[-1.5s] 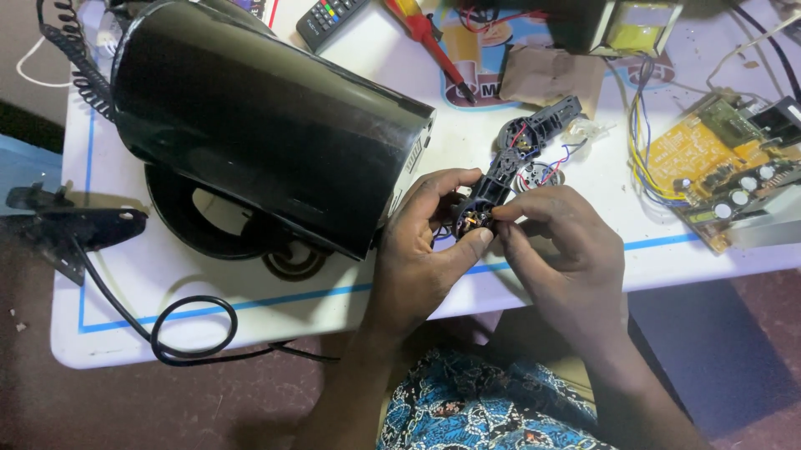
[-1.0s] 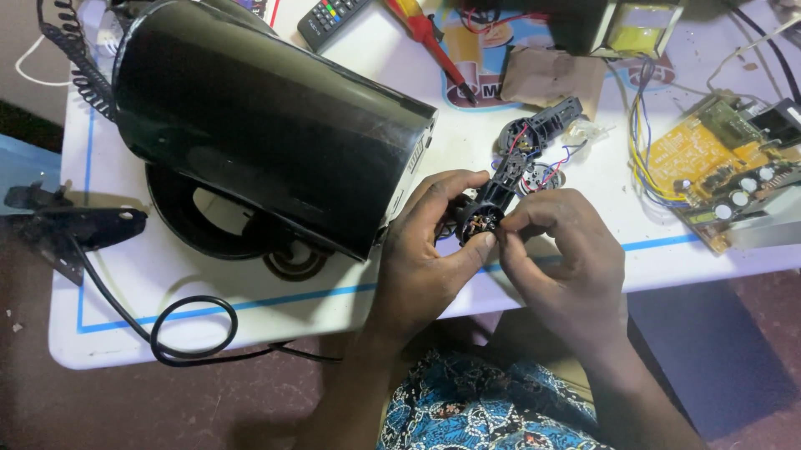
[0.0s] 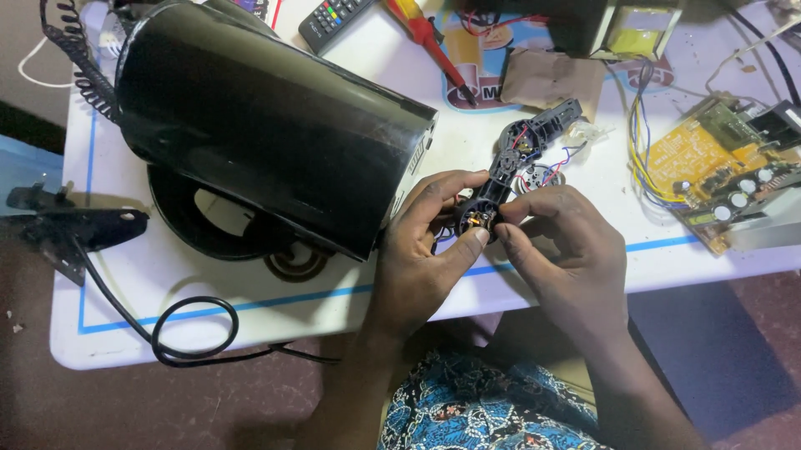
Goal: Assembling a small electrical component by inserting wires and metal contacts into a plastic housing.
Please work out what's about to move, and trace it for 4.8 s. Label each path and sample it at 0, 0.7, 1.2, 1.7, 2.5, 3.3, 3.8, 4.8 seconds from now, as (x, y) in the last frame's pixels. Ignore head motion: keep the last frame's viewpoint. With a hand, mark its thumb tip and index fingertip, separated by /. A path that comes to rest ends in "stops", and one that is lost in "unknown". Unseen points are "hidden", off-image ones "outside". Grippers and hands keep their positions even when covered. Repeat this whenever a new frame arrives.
right hand: (505, 225)/(508, 215) (504, 223)/(509, 213) (503, 225)/(519, 216) (507, 226)/(515, 217) (512, 228)/(483, 208) (507, 230)/(496, 219) (526, 242)/(516, 229) (509, 250)/(503, 231)

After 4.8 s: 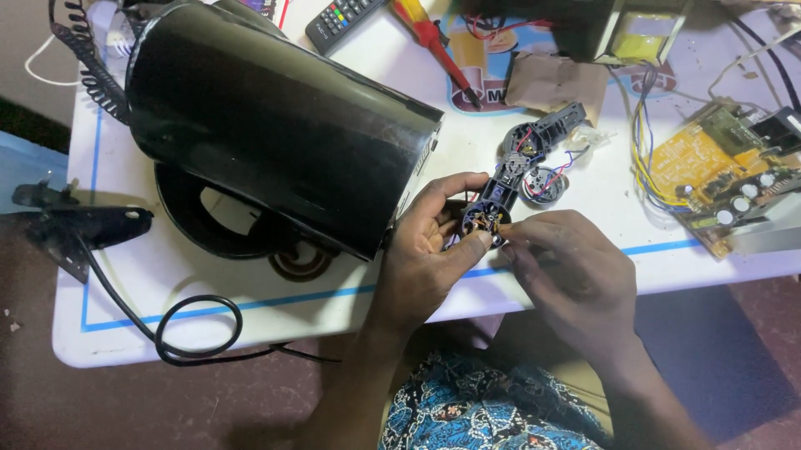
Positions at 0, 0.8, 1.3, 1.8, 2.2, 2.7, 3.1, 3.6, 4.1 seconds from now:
left hand: (486, 237)/(484, 180) (492, 239)/(484, 182) (491, 242)/(487, 183) (492, 242)/(484, 182) (491, 237)/(486, 183) (492, 239)/(487, 182) (486, 238)/(477, 176) (487, 252)/(480, 192) (486, 258)/(489, 201)
right hand: (514, 250)/(509, 231) (522, 246)/(512, 233) (526, 246)/(511, 234) (528, 247)/(517, 228) (526, 246)/(510, 233) (536, 245)/(522, 225) (607, 205)/(608, 202) (510, 224)/(513, 220) (552, 232)/(536, 206)

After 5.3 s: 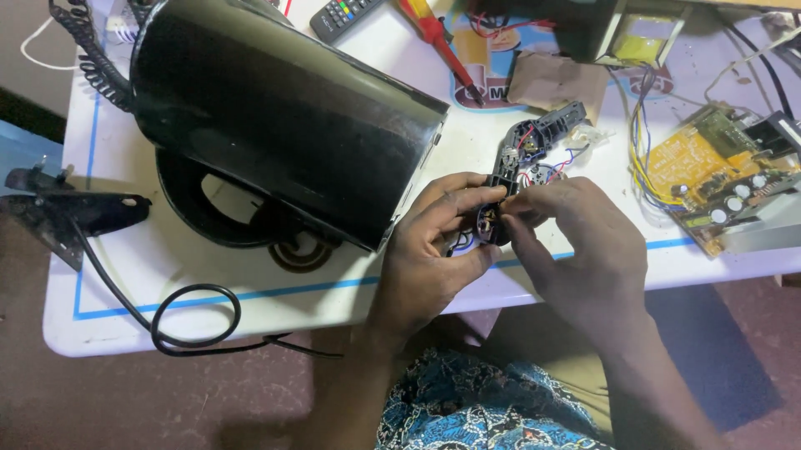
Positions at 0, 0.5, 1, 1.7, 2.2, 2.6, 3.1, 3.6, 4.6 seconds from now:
left hand: (500, 248)/(501, 191) (489, 243)/(498, 186) (488, 239)/(500, 198) (490, 246)/(507, 201) (496, 246)/(515, 203) (495, 246)/(507, 200) (497, 248)/(506, 192) (494, 248)/(489, 187) (495, 244)/(487, 185)
right hand: (514, 213)/(514, 204) (551, 207)/(544, 197) (542, 217)/(534, 204) (549, 221)/(539, 208) (519, 223)/(522, 208) (524, 219)/(526, 208) (529, 210)/(531, 211) (539, 214)/(531, 207) (524, 206)/(519, 205)

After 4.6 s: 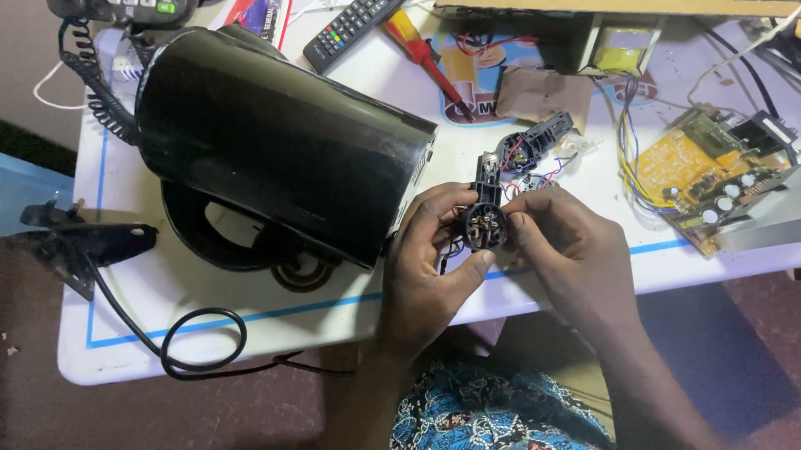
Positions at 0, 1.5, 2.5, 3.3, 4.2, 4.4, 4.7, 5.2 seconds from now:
black plastic switch housing with copper contacts: (484, 212) (485, 210) (471, 221) (477, 217) (492, 216) (495, 216) (498, 219) (504, 227)
left hand: (486, 256)/(474, 200) (485, 228)/(473, 179) (480, 265)/(476, 188) (490, 258)/(487, 190) (500, 251)/(511, 225) (508, 248)/(512, 229) (515, 253)/(518, 236) (522, 261)/(524, 246)
right hand: (513, 218)/(508, 217) (521, 241)/(491, 224) (531, 244)/(524, 223) (530, 247)/(531, 225) (517, 247)/(527, 227) (524, 245)/(527, 229) (526, 246)/(533, 229) (529, 253)/(547, 246)

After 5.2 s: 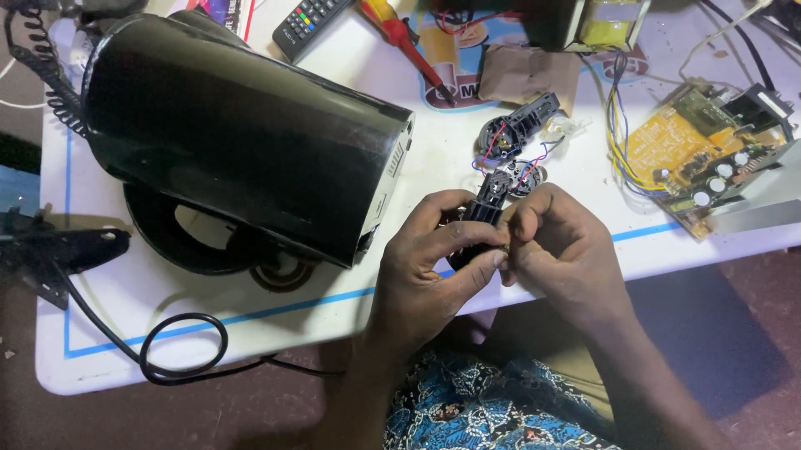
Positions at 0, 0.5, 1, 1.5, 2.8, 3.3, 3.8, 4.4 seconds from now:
black plastic switch housing with copper contacts: (481, 220) (474, 215) (474, 216) (468, 218) stops
small silver metal contact: (498, 241) (501, 245) (499, 243) (493, 235) (482, 230) stops
left hand: (500, 255)/(501, 240) (493, 250)/(499, 235) (490, 248)/(495, 234) (485, 253)/(493, 223) (473, 267)/(449, 200) (478, 265)/(454, 200) stops
right hand: (509, 246)/(527, 239) (510, 243)/(524, 234) (503, 256)/(515, 232) (521, 242)/(526, 232) (493, 236)/(490, 229) stops

